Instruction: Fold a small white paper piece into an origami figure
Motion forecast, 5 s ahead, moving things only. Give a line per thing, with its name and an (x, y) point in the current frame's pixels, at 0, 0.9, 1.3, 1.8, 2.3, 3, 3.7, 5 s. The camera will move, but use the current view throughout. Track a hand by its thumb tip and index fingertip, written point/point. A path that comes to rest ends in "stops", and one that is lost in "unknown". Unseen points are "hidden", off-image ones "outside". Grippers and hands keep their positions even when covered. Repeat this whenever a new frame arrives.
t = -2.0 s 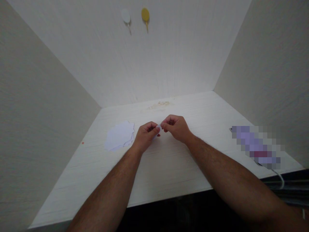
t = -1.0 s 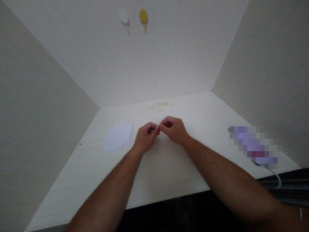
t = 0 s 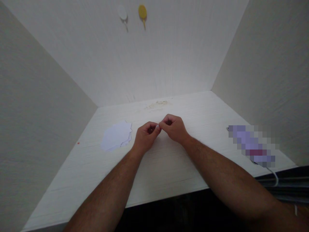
left hand: (161, 127)/(159, 130) (161, 125)/(158, 130) (161, 125)/(159, 130) (161, 126)/(159, 132) (161, 127)/(160, 132) (159, 127)/(158, 130) (157, 126)/(157, 128) (159, 127)/(156, 123)

